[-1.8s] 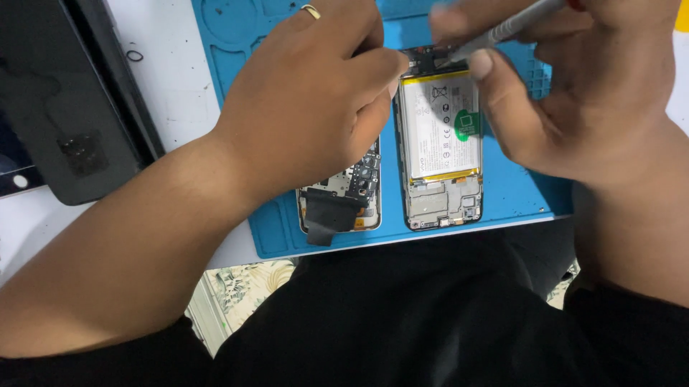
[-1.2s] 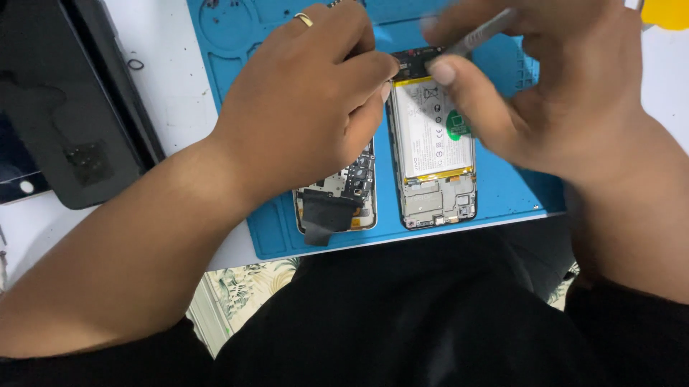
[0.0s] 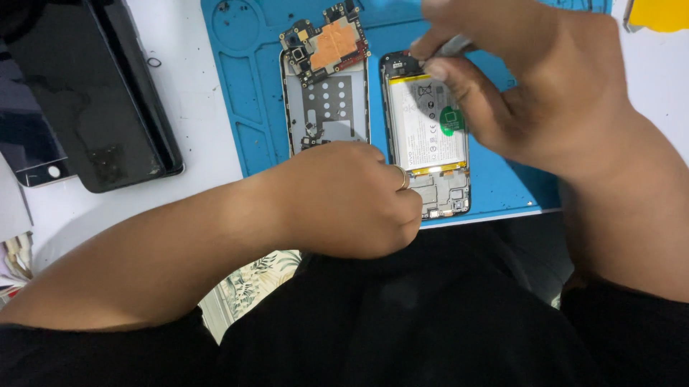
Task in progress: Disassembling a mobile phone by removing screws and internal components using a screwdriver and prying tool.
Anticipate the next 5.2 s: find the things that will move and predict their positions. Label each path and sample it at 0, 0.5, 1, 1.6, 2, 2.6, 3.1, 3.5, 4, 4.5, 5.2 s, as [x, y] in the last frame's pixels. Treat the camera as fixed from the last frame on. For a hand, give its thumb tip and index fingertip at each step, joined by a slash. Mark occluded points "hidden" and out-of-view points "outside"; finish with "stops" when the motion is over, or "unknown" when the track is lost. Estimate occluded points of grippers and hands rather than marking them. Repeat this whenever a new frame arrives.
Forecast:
silver screwdriver with red cap: [455, 45] [469, 9] [477, 16] [605, 41] [635, 70] [578, 174] [542, 207] [564, 194] [586, 68] outside [530, 8]
phone chassis with white battery: [426, 134] [426, 130] [444, 138] [515, 143] [534, 161] [489, 121] [458, 127] [450, 133] stops
motherboard with copper foil: [326, 44] [326, 44] [326, 44] [326, 44] [326, 44] [340, 51] [340, 57] [339, 55] [339, 33] [434, 27] [477, 60]
left hand: [403, 206]/[372, 215] [395, 207]/[399, 210] [395, 196]/[390, 217] [379, 168]/[369, 209] [418, 135]/[405, 113] [360, 62]/[331, 18] [359, 57]/[325, 62] [360, 58]/[344, 33] [357, 41]/[344, 13] [448, 31]/[432, 12] [458, 52]/outside
right hand: [443, 72]/[438, 11] [505, 26]/[464, 12] [464, 50]/[463, 6] [554, 77]/[552, 56] [598, 115]/[576, 97] [533, 205]/[554, 190] [524, 218]/[518, 202] [534, 199]/[534, 185] [542, 82]/[563, 62] outside [500, 33]/[491, 11]

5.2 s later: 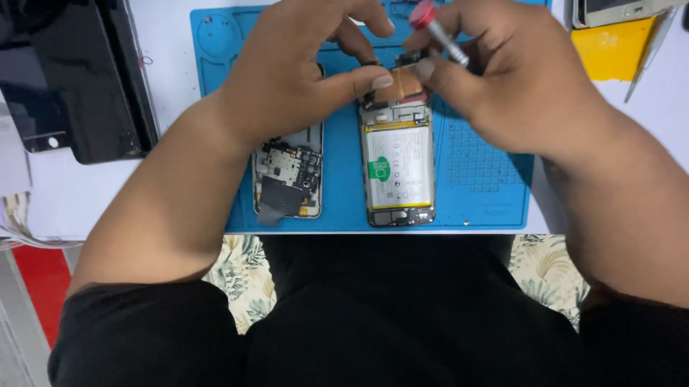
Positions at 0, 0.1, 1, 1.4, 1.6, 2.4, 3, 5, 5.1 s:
silver screwdriver with red cap: [448, 44] [456, 35] [456, 51] [454, 47] [453, 45] [455, 54] [447, 61] hidden [518, 119]
motherboard with copper foil: [398, 83] [403, 79] [390, 91] [393, 93] stops
left hand: [386, 75]/[383, 31] [382, 72]/[380, 27] [368, 80]/[364, 62] [363, 81]/[359, 65] [359, 80]/[366, 56] [361, 82]/[361, 65] [361, 100]/[357, 73] [367, 166]/[399, 100] [364, 179]/[398, 109]
right hand: [424, 63]/[416, 44] [425, 56]/[422, 52] [430, 63]/[428, 63] [436, 59]/[427, 62] [432, 63]/[424, 63] [434, 69]/[435, 65] [428, 76]/[425, 67] unknown

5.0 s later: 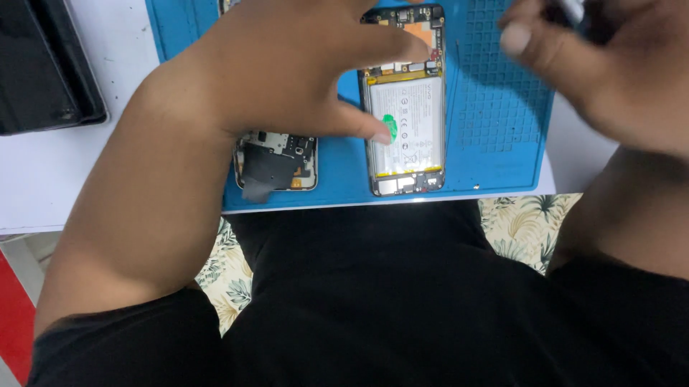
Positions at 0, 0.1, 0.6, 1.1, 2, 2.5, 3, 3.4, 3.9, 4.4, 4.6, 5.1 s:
silver screwdriver with red cap: hidden [554, 67] [474, 199] [470, 202] [477, 162] [478, 181] [478, 179] [606, 107] [551, 111] [574, 111] [553, 116] [553, 121]
white phone back cover: [280, 142] [280, 142] [280, 142] [261, 40] [266, 67] stops
left hand: [374, 130]/[415, 46] [370, 145]/[414, 57] [369, 149]/[408, 65] [383, 161]/[434, 94] [430, 93]/[444, 96] [420, 100]/[425, 104] [436, 87]/[462, 76] [428, 95]/[466, 65] [429, 98]/[460, 65] [429, 103]/[459, 70] [429, 97]/[458, 69] [432, 95]/[426, 82]

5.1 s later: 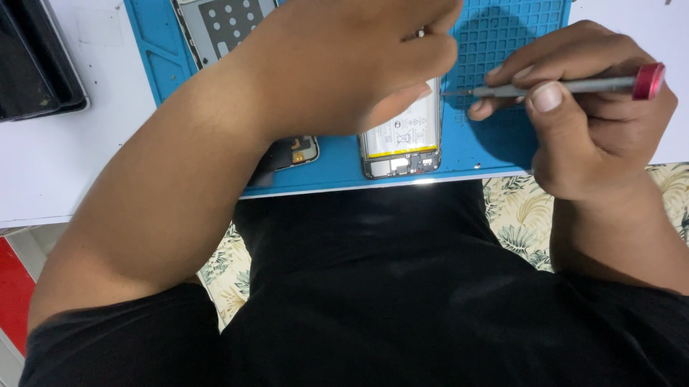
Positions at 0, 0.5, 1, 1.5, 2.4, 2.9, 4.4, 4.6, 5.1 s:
silver screwdriver with red cap: [554, 88] [554, 98] [556, 99] [585, 94] [543, 102] [549, 78] [563, 63] stops
white phone back cover: [230, 39] [230, 39] [228, 55] [225, 50] [223, 49] [223, 49] [219, 41] stops
left hand: [424, 68]/[415, 52] [427, 106]/[387, 94] [431, 121]/[407, 127] [413, 139]/[421, 107] [411, 140]/[409, 107] [406, 141]/[418, 92] [397, 141]/[401, 83] [402, 143]/[419, 69] [407, 137]/[433, 55]
right hand: [540, 81]/[523, 69] [535, 91]/[522, 82] [531, 92]/[518, 86] [559, 87]/[542, 90] [523, 100]/[504, 98] [532, 80]/[513, 74] [547, 67]/[533, 49] [547, 68]/[533, 50] [544, 72]/[528, 52]

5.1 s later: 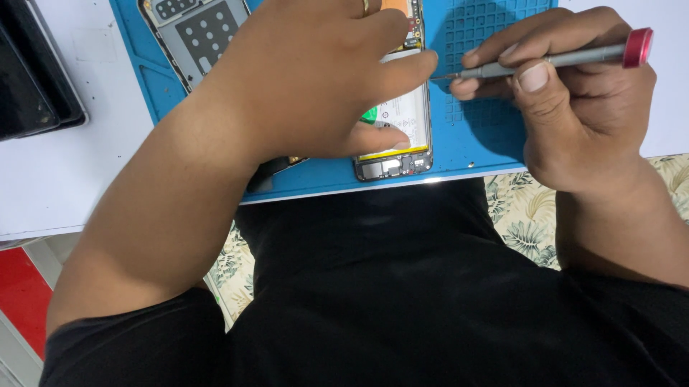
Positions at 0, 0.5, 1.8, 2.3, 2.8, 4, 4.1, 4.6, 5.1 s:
silver screwdriver with red cap: [543, 63] [566, 48] outside outside stops
left hand: [398, 139]/[418, 57] [390, 136]/[417, 42] [405, 114]/[413, 17] [400, 109]/[409, 7] [402, 112]/[412, 8] [403, 107]/outside stops
right hand: [525, 70]/[509, 51] [558, 48]/[543, 34] outside outside outside outside outside outside outside

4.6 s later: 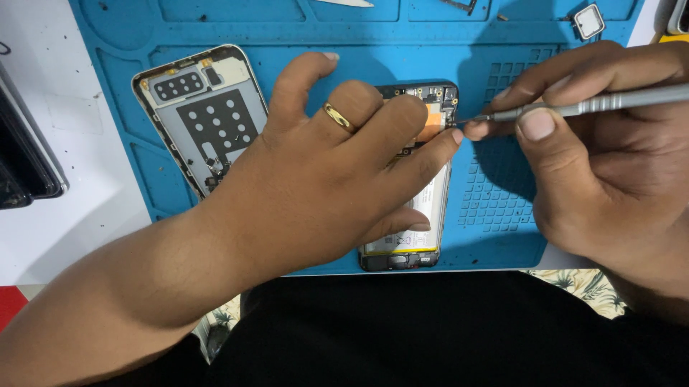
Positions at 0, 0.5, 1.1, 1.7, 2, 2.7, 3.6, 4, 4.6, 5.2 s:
silver screwdriver with red cap: [587, 106] [588, 105] [589, 104] [592, 102] [593, 99] [487, 213] [480, 204] stops
left hand: [419, 218]/[448, 133] [420, 216]/[446, 133] [421, 216]/[448, 131] [421, 214]/[442, 128] [422, 200]/[442, 130] [408, 175]/[426, 135] [412, 169]/[422, 133] [427, 141]/[422, 130] [434, 146]/[416, 123] [417, 103]/[421, 123]
right hand: [529, 113]/[554, 85] [535, 106]/[556, 87] [536, 106]/[556, 83] [531, 107]/[561, 82] [541, 100]/[564, 79] [486, 212]/[459, 161] [467, 209]/[453, 144] stops

